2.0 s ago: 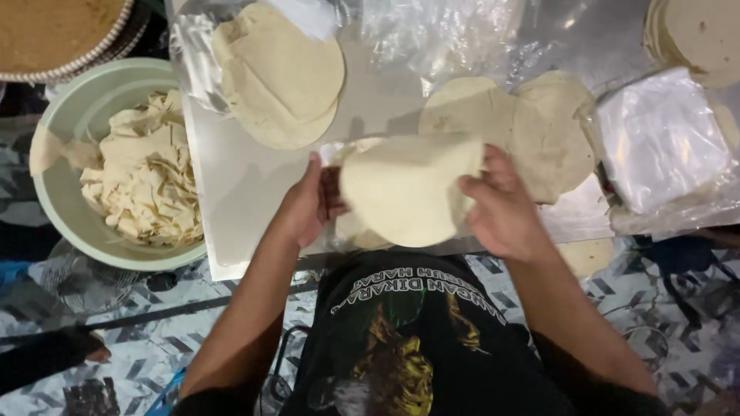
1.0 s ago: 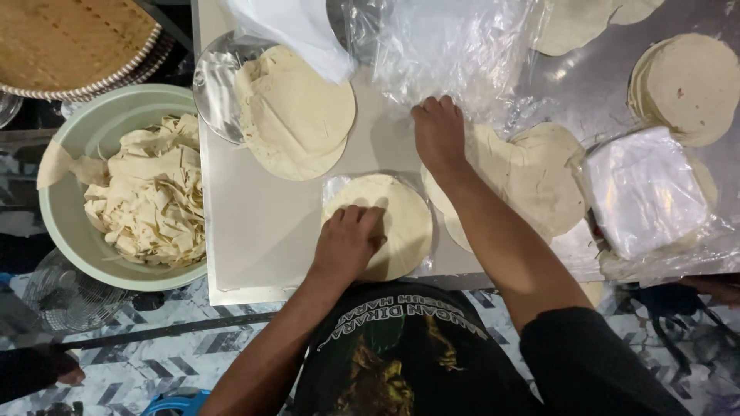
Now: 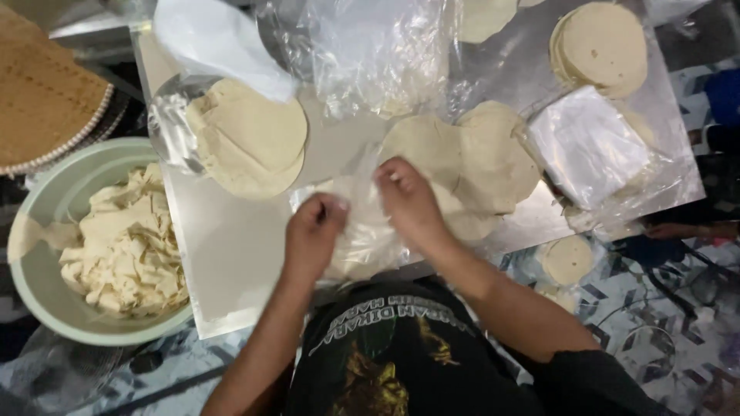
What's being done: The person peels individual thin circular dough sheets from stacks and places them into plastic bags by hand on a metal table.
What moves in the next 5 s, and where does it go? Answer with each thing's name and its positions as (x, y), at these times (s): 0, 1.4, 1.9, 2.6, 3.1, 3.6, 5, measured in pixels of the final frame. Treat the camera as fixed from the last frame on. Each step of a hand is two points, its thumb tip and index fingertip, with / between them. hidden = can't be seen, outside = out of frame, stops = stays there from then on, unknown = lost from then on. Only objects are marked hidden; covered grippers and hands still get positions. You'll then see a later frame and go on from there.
round dough sheet: (425, 156) (425, 156) (425, 156) (425, 156) (430, 139) (350, 219) (349, 225)
clear plastic sheet: (364, 208) (348, 193) (352, 218) (349, 221) (348, 222) hidden hidden
clear plastic sheet: hidden (256, 161) (256, 161) (256, 161) (256, 161) (256, 161) (311, 191)
left hand: (343, 207)/(342, 210) (371, 236)/(326, 183) (309, 199)/(296, 202) (319, 245)/(315, 223) (303, 232)/(299, 210) (265, 218)/(313, 220) (281, 229)/(269, 195)
right hand: (381, 174)/(376, 173) (376, 171)/(365, 172) (388, 193)/(392, 190) (396, 197)/(406, 193) (465, 136)/(458, 153) (394, 185)/(377, 179) (335, 167)/(338, 163)

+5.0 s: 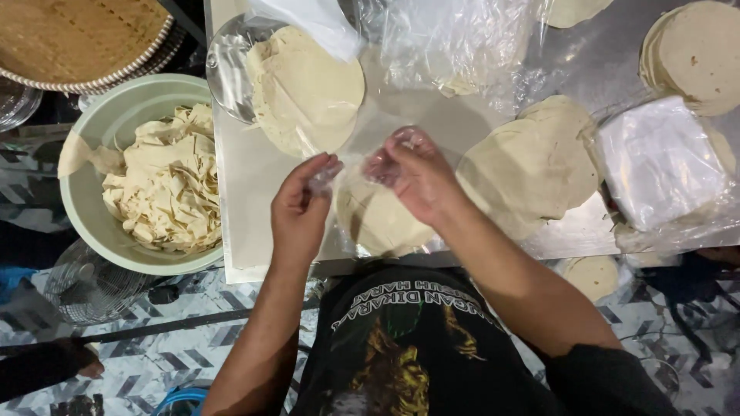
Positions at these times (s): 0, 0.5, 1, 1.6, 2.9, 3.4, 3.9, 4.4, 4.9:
round dough sheet: (509, 173) (509, 173) (509, 173) (572, 160) (397, 198) stops
clear plastic sheet: (364, 162) (386, 201) (388, 201) (388, 201) hidden hidden hidden hidden hidden
clear plastic sheet: hidden hidden hidden hidden hidden (480, 53) (414, 146) (392, 188) (403, 195)
left hand: (327, 195)/(323, 158) (347, 200)/(340, 190) (351, 226)/(354, 206) (382, 214)/(385, 200) (357, 216)/(326, 182) (372, 227)/(365, 198) (345, 162)/(391, 156) (366, 197)/(359, 194) (367, 234)/(346, 221)
right hand: (391, 141)/(394, 139) (422, 186)/(441, 177) (454, 202)/(460, 210) (596, 163)/(597, 162) (442, 159)/(448, 158) (489, 101)/(490, 115) (453, 165)/(431, 174) (442, 158)/(425, 179) (428, 201)/(450, 194)

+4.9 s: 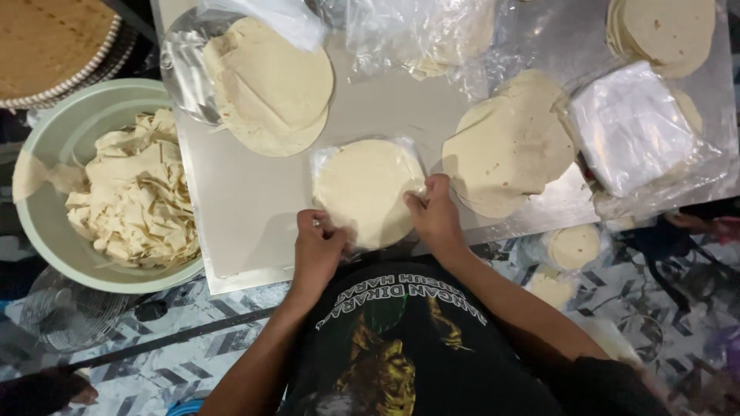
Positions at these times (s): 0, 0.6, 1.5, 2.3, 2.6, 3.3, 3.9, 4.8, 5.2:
round dough sheet: (499, 148) (499, 148) (513, 155) (485, 150) (531, 171) (426, 196) (358, 195) (364, 199) (364, 199)
round dough sheet: hidden hidden hidden (460, 153) (451, 157) (441, 129) stops
clear plastic sheet: hidden hidden hidden hidden hidden hidden hidden (425, 30) (443, 55)
left hand: (346, 231)/(325, 219) (342, 232)/(313, 229) (364, 215)/(356, 203) (466, 181)/(454, 168) (415, 144)/(411, 147) (382, 195)/(376, 181) (331, 204)/(317, 186) (370, 231)/(366, 194) (359, 209)/(354, 188)
right hand: (405, 191)/(427, 183) (459, 172)/(464, 177) (531, 164)/(536, 157) (474, 168)/(465, 169) (557, 170)/(547, 163) (507, 172)/(468, 165) (398, 190)/(412, 176) (427, 82)/(433, 84) (446, 83)/(443, 83)

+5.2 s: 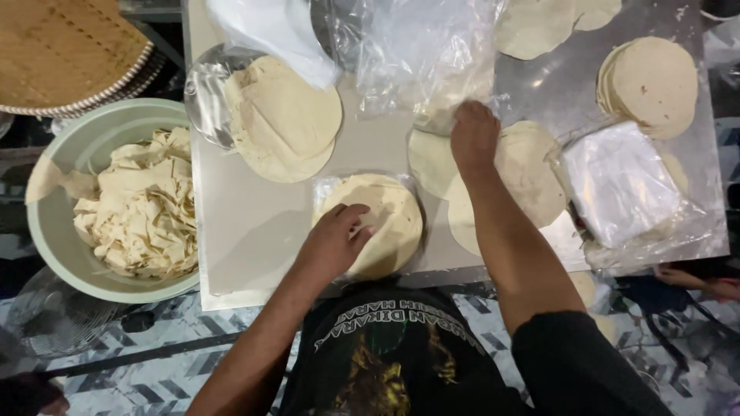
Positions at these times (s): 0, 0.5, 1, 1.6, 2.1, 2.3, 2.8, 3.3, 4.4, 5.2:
round dough sheet: (437, 164) (437, 164) (437, 164) (437, 164) (497, 137) (444, 198) (374, 221) stops
clear plastic sheet: (457, 92) (384, 166) (378, 211) (379, 220) (376, 221) (376, 221) hidden hidden hidden hidden
left hand: (370, 230)/(366, 210) (411, 231)/(360, 153) (338, 183)/(341, 186) (345, 191)/(317, 182) (316, 180)/(325, 183) (370, 188)/(369, 171) (338, 215)/(340, 210) (339, 222)/(317, 207) (331, 195)/(343, 204) (343, 231)/(341, 220)
right hand: (458, 118)/(456, 118) (438, 153)/(429, 158) (423, 174)/(424, 181) (436, 193)/(439, 198) (527, 117)/(523, 129) (493, 139)/(478, 142) (414, 206)/(411, 201) (420, 194)/(432, 197) (452, 157)/(451, 181) (411, 200)/(421, 186)

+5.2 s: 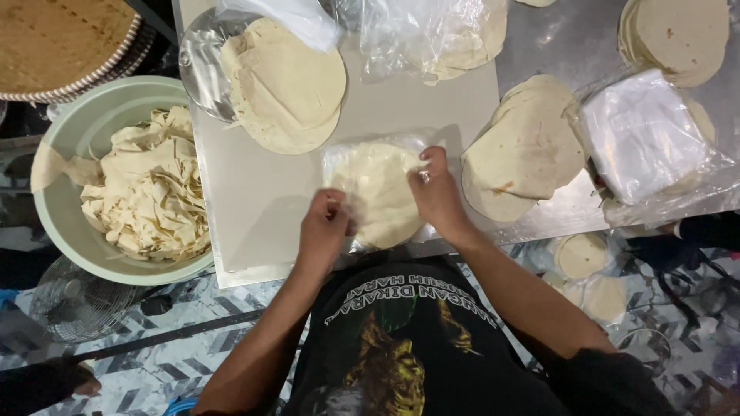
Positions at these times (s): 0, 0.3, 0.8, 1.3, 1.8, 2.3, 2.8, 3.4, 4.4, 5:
round dough sheet: (518, 150) (518, 150) (518, 150) (528, 151) (509, 217) (610, 191) (404, 211) (381, 202) stops
dough sheet with brown spots: hidden hidden hidden hidden (489, 214) (453, 135) (425, 123) stops
clear plastic sheet: hidden hidden hidden hidden hidden hidden hidden hidden (396, 159) (376, 179)
left hand: (345, 207)/(343, 196) (322, 226)/(327, 211) (391, 199)/(372, 159) (369, 202)/(370, 166) (500, 229)/(507, 143) (432, 127)/(408, 83) (360, 215)/(357, 189) (355, 209)/(344, 173) (367, 148)/(366, 148) (339, 165)/(340, 138)
right hand: (414, 172)/(424, 157) (404, 186)/(419, 165) (400, 188)/(425, 168) (496, 183)/(497, 190) (520, 166)/(507, 173) (617, 169)/(599, 160) (451, 193)/(445, 174) (413, 161)/(426, 148) (447, 101)/(441, 111) (466, 109)/(465, 105)

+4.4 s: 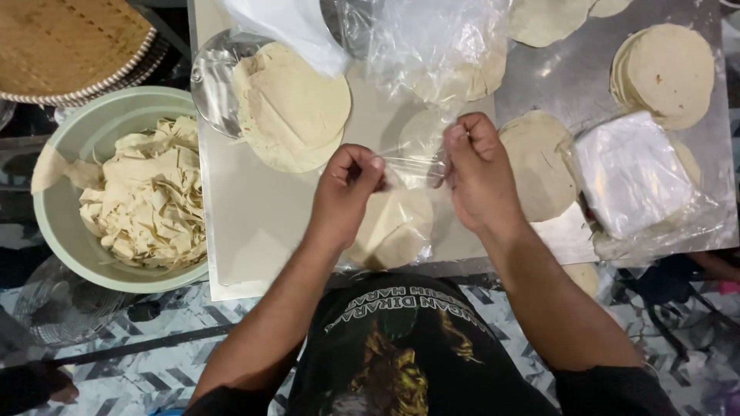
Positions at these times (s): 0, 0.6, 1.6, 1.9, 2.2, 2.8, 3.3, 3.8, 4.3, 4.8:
dough sheet with brown spots: (425, 139) (425, 139) (425, 139) (425, 139) (450, 148) (449, 184) (405, 203) (403, 209) (388, 207) (393, 202)
clear plastic sheet: (407, 173) (385, 191) (384, 206) (386, 210) (381, 213) stops
left hand: (379, 162)/(378, 162) (352, 177)/(354, 152) (351, 228)/(353, 218) (354, 240)/(353, 228) (355, 245)/(351, 232) (372, 198)/(391, 192) (380, 224)/(370, 186) (353, 224)/(360, 211) (351, 224)/(350, 211) (350, 216)/(350, 192)
right hand: (457, 123)/(451, 132) (471, 131)/(470, 129) (418, 214)/(436, 199) (419, 230)/(440, 209) (437, 199)/(438, 179) (498, 152)/(488, 123) (442, 193)/(429, 193) (459, 207)/(451, 188) (416, 209)/(430, 178) (427, 192)/(439, 174)

